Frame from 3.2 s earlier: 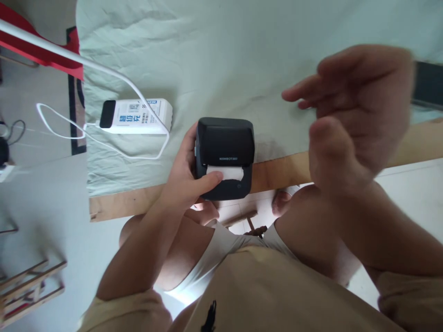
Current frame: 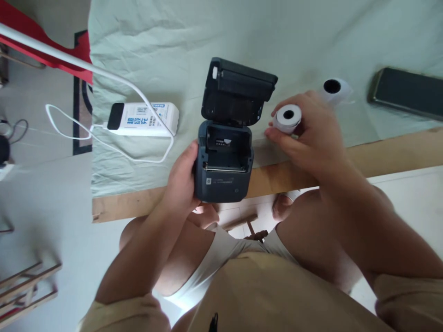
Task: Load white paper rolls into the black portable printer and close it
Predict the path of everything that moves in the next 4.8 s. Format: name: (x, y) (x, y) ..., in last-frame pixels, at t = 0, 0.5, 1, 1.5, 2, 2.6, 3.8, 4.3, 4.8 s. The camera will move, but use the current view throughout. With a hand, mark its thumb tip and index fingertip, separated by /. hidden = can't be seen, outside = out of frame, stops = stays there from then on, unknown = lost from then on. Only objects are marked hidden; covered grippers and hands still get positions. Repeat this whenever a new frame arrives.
black portable printer: (226, 155) (229, 154) (231, 155) (228, 156) (228, 161) (228, 157) (227, 162) stops
white paper roll with wide black core: (331, 90) (331, 90) (302, 136) (241, 141) (238, 144) (228, 160) hidden hidden hidden
left hand: (196, 131)/(216, 146) (214, 147)/(222, 149) (216, 147)/(226, 150) (216, 147)/(223, 145) (218, 153)/(223, 149) (213, 162)/(217, 132) (207, 157)/(215, 135) unknown
right hand: (264, 130)/(272, 116) (321, 102)/(342, 51) (262, 156)/(274, 148) (246, 149)/(254, 156) (241, 150)/(251, 157) (227, 184)/(237, 179) (242, 149)/(275, 163) (235, 167)/(260, 181) (246, 141)/(259, 179)

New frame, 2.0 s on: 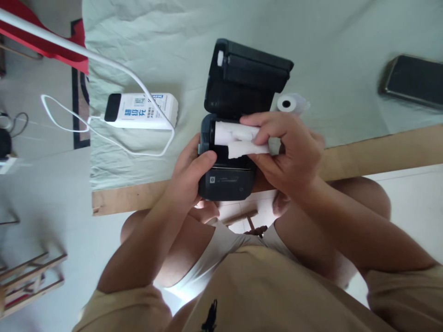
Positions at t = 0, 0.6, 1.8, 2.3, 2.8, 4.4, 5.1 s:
white paper roll with wide black core: (239, 136) (229, 152) hidden hidden hidden hidden hidden
left hand: (219, 146)/(223, 143) (213, 155)/(217, 124) (206, 149)/(215, 128) unknown
right hand: (243, 143)/(252, 150) (227, 178)/(237, 173) (243, 142)/(278, 157) (235, 160)/(261, 176) (247, 133)/(260, 173) (251, 128)/(262, 170) (252, 131)/(260, 164)

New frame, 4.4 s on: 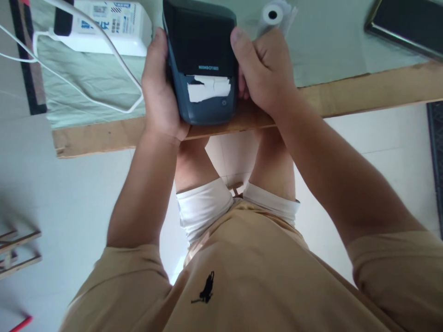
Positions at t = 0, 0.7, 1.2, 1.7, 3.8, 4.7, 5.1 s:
black portable printer: (203, 63) (205, 69) (209, 74) (212, 63) (209, 60) (206, 55) (207, 47)
right hand: (227, 29)/(240, 94) (224, 7)/(239, 92) (232, 30)/(241, 94) (235, 34)/(243, 98) (222, 54)/(251, 99) (221, 67)/(258, 62) outside/(279, 22)

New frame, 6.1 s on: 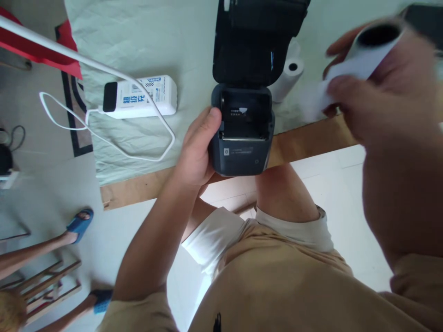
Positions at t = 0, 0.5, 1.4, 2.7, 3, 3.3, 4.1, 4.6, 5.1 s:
black portable printer: (244, 115) (243, 116) (243, 118) (242, 121) (241, 124) (241, 124) (241, 119) (238, 128) (236, 125)
white paper roll with narrow core: (288, 77) (288, 77) (282, 86) (319, 57) (276, 94) (249, 103) (243, 125) hidden hidden
white paper roll with wide black core: (363, 57) (331, 63) (345, 61) stops
left hand: (207, 96)/(237, 111) (207, 97)/(238, 110) (209, 102)/(235, 112) (212, 102)/(233, 112) (213, 99)/(231, 117) (215, 101)/(232, 115) (253, 141)/(220, 84) (234, 115)/(228, 101) (203, 96)/(228, 89)
right hand: (309, 92)/(317, 74) (307, 93)/(329, 36) (269, 103)/(270, 74) (307, 67)/(327, 26) (273, 112)/(279, 83) (246, 116)/(247, 111) (275, 95)/(288, 24) (252, 113)/(247, 78) (251, 117)/(245, 82)

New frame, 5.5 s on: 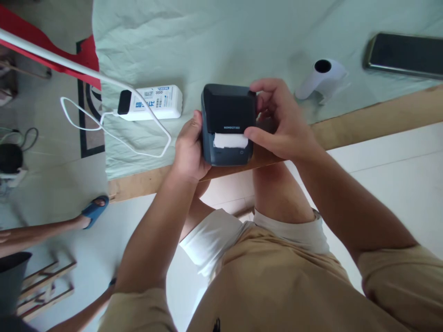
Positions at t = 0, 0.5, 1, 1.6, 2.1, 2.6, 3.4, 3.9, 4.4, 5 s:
black portable printer: (228, 125) (229, 117) (233, 120) (235, 117) (234, 118) (235, 117) (232, 118) (233, 127) stops
white paper roll with narrow core: hidden (230, 117) (235, 119) (277, 95) (269, 98) stops
white paper roll with wide black core: (316, 77) (316, 77) (316, 77) (316, 77) (315, 76) (337, 62) (232, 122) hidden hidden hidden
left hand: (197, 106)/(217, 113) (197, 98)/(228, 107) (205, 104)/(226, 118) (205, 104)/(228, 113) (206, 103)/(227, 116) (205, 101)/(226, 115) (231, 128)/(217, 95) (233, 136)/(218, 97) (219, 114)/(227, 108) (203, 108)/(215, 121)
right hand: (243, 130)/(248, 93) (268, 57)/(272, 59) (243, 129)/(225, 102) (263, 114)/(267, 92) (305, 85)/(315, 47) (319, 85)/(323, 49) (244, 145)/(238, 135) (288, 106)/(285, 117) (239, 124)/(274, 149) (244, 142)/(273, 133)

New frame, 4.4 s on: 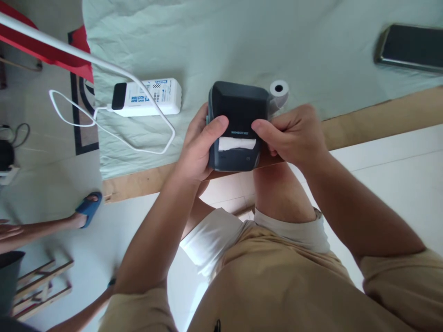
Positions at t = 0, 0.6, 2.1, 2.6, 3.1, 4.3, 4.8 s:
black portable printer: (237, 126) (235, 127) (238, 118) (238, 118) (239, 117) (237, 121) (237, 117)
white paper roll with narrow core: (278, 94) (278, 94) (278, 94) (278, 94) (278, 94) (242, 108) (239, 124)
white paper roll with wide black core: hidden hidden (239, 120) (335, 70) (315, 71) stops
left hand: (223, 110)/(230, 105) (205, 104)/(217, 118) (212, 103)/(228, 114) (208, 100)/(230, 113) (207, 97)/(231, 111) (217, 103)/(227, 115) (230, 125)/(216, 88)
right hand: (244, 122)/(279, 149) (248, 142)/(279, 132) (245, 127)/(237, 105) (304, 91)/(312, 78) (281, 111)/(283, 69) (245, 113)/(244, 114) (240, 151)/(240, 148)

